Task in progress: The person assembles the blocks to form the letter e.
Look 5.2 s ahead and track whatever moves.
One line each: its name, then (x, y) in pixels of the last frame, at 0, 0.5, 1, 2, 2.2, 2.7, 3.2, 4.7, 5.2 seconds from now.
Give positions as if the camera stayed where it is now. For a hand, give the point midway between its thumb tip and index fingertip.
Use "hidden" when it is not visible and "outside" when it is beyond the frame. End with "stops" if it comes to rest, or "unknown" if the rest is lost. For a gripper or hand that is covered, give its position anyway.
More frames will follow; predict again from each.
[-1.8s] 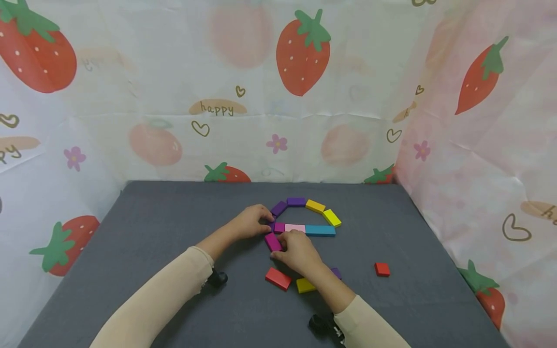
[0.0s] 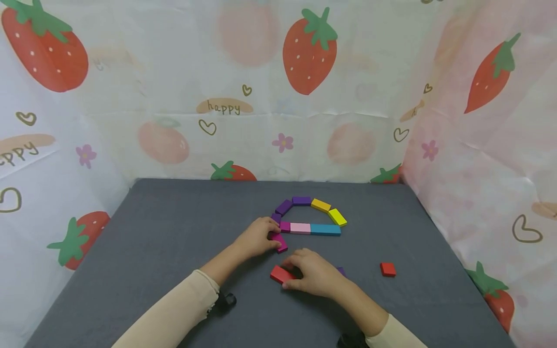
red rectangular block: (283, 276) (283, 277) (283, 276) (294, 256) stops
left hand: (276, 234) (276, 233) (276, 234) (276, 234) (276, 234) (276, 234) (276, 233) (283, 237) (290, 251)
right hand: (277, 270) (277, 272) (278, 271) (289, 253) (290, 253) (289, 254) (289, 254) (300, 247) (303, 259)

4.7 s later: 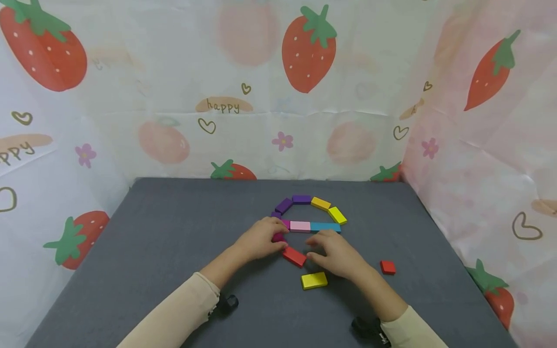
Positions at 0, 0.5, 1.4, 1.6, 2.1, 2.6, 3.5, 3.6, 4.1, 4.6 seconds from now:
yellow rectangular block: (314, 280) (314, 280) (313, 280) (313, 280) (314, 281) (314, 280) (318, 264) stops
left hand: (283, 235) (290, 249) stops
right hand: (300, 246) (303, 257) (302, 274) (303, 275) (303, 275) (303, 273) (308, 260) stops

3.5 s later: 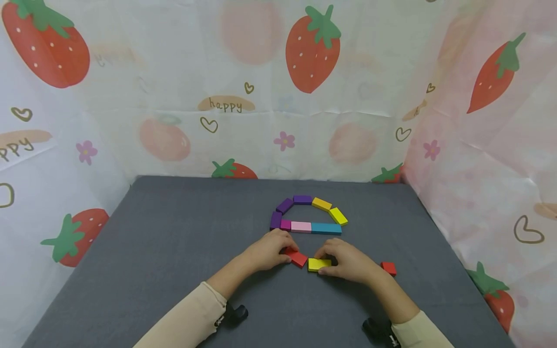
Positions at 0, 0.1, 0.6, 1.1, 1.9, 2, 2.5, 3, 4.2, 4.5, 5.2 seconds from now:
left hand: (290, 249) (290, 250) (289, 250) (289, 249) (292, 250) (293, 250) (305, 252) (313, 258) stops
right hand: (309, 261) (309, 261) (309, 260) (308, 260) (309, 258) (311, 256) (326, 248) (340, 247) (330, 261) stops

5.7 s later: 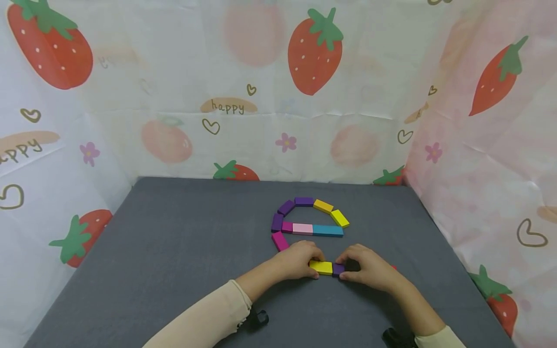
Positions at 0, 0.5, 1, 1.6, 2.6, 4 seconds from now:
right hand: (328, 263) (327, 263) (327, 263) (337, 255) (366, 252) (375, 263)

